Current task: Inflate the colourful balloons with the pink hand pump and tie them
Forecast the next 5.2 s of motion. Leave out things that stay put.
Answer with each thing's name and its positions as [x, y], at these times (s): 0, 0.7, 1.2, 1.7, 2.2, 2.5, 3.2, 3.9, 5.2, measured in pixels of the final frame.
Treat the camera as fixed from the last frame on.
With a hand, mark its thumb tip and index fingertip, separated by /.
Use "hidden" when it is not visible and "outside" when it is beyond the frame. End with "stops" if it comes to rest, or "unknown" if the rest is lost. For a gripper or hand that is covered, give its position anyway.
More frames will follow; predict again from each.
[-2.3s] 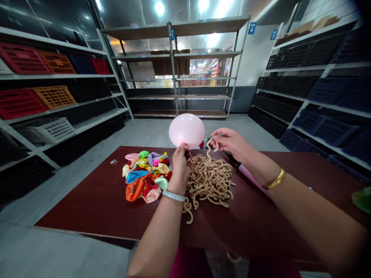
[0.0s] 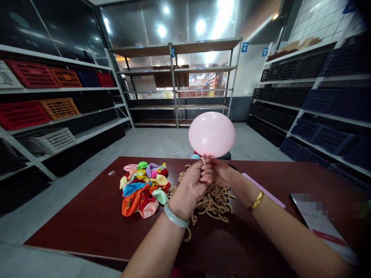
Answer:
pink balloon: [212, 135] [219, 146] [221, 148] [216, 145] [218, 147] [215, 141] [217, 143] [215, 145] [194, 139]
short piece of tan rope: [203, 161] [212, 165] [214, 176] [217, 173] [217, 173] [217, 172] [215, 178] [216, 173] hidden
left hand: [210, 161]/[206, 162] [212, 162]/[215, 166] [213, 169]/[216, 170] [216, 171]/[219, 169] [215, 170]/[218, 170] [215, 171]/[217, 173] [216, 172]/[219, 171] [218, 173]/[220, 176] [206, 168]/[206, 163]

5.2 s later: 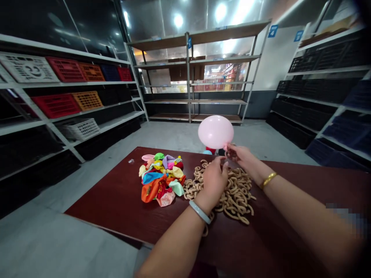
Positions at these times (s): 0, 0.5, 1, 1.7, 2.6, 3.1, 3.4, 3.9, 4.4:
pink balloon: [216, 132] [206, 151] hidden hidden hidden hidden hidden hidden hidden
pale yellow balloon: [177, 171] [177, 171] [199, 169] [234, 165] [213, 158] [202, 156] [204, 155] [201, 155] [207, 157]
pink hand pump: [223, 154] [223, 154] hidden hidden [275, 189] [248, 178] stops
left hand: [227, 164]/[226, 158] [227, 164]/[231, 159] [216, 159]/[212, 150] [242, 172]/[237, 168] [220, 156]/[222, 155] [208, 153]/[208, 152] [214, 154]/[213, 153] [221, 156]/[212, 149] [224, 158]/[222, 156]

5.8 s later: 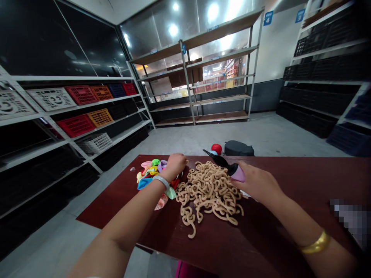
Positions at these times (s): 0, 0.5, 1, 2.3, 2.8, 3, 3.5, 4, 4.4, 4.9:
pale yellow balloon: hidden [202, 158] [215, 168] [226, 171] [225, 174] [219, 171] [189, 162] [190, 162] [194, 166] [192, 160]
pink hand pump: [239, 174] [239, 172] [244, 177] [252, 187] [246, 188] [244, 189] [233, 186] [234, 185] stops
left hand: [187, 163]/[187, 163] [198, 153]/[203, 152] [218, 167]/[214, 159] [208, 164]/[229, 173] [221, 169]/[239, 177] [218, 167]/[227, 169] [183, 155]/[193, 156] [193, 157]/[200, 163] [203, 159]/[209, 168] [189, 157]/[207, 152]
right hand: [231, 178]/[238, 169] [231, 177]/[238, 170] [230, 177]/[230, 164] [247, 177]/[230, 168] [232, 184]/[226, 175] [230, 185]/[224, 174] [226, 194]/[220, 177] [227, 192]/[222, 175] [227, 192]/[222, 174] [226, 190]/[220, 171]

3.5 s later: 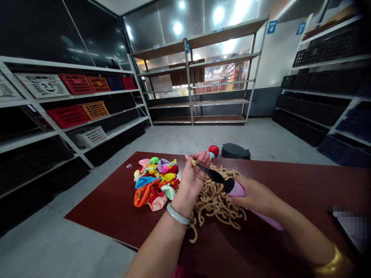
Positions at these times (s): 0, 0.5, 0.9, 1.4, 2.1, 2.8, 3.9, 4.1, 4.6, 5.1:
pale yellow balloon: [194, 162] [195, 162] [199, 166] [199, 160] [200, 164] [198, 162] [194, 166] [189, 163] [187, 162] [178, 164]
left hand: [188, 154]/[198, 156] [199, 157]/[206, 164] [210, 160]/[215, 170] [196, 156]/[214, 153] [215, 163]/[219, 166] [208, 159]/[217, 160] [209, 160]/[209, 162] [202, 157]/[202, 159] [202, 159]/[202, 153] [189, 153]/[192, 151]
right hand: [232, 197]/[224, 180] [232, 196]/[227, 178] [232, 196]/[227, 176] [232, 193]/[226, 174] [235, 193]/[228, 174] [230, 190]/[230, 177] [230, 197]/[224, 179] [228, 197]/[224, 181] [231, 197]/[228, 183] [230, 199]/[228, 188]

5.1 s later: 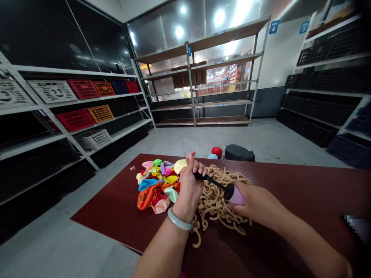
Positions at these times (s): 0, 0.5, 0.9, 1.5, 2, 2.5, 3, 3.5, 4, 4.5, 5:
pale yellow balloon: [181, 166] [178, 164] [181, 163] [194, 166] [164, 160] [173, 163] [177, 161] [166, 161] [181, 162] [157, 161] [180, 165]
left hand: [192, 155]/[195, 153] [188, 154]/[190, 150] [197, 156]/[196, 151] [207, 163]/[215, 173] [184, 155]/[183, 166] [193, 156]/[192, 168] [198, 156]/[196, 169] [189, 155]/[187, 165] [204, 159]/[203, 171] [181, 154]/[180, 166] [204, 162]/[207, 176]
right hand: [234, 203]/[232, 191] [237, 205]/[231, 191] [239, 201]/[232, 184] [237, 201]/[229, 182] [232, 203]/[229, 191] [237, 197]/[234, 180] [231, 197]/[231, 186] [236, 197]/[234, 180] [230, 198]/[231, 187] [236, 199]/[235, 185] [231, 200]/[231, 188]

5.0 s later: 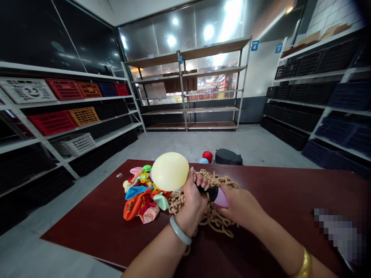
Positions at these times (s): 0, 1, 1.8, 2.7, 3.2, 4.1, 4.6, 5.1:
pale yellow balloon: [170, 171] [171, 172] [151, 168] [141, 165] [170, 170] [146, 169] [169, 170] [136, 166]
pink hand pump: [221, 198] [225, 196] [234, 191] [229, 192] [226, 195] [232, 195] [225, 196] [233, 194]
left hand: [194, 167]/[196, 181] [197, 168]/[197, 180] [175, 161]/[174, 171] [167, 158]/[166, 167] [195, 167]/[195, 178] [176, 161]/[176, 172] [196, 168]/[198, 178] [170, 158]/[169, 169]
right hand: [219, 204]/[219, 192] [222, 202]/[224, 191] [230, 200]/[233, 185] [225, 202]/[227, 187] [224, 202]/[227, 191] [232, 203]/[229, 192] [223, 203]/[223, 194] [231, 201]/[230, 189]

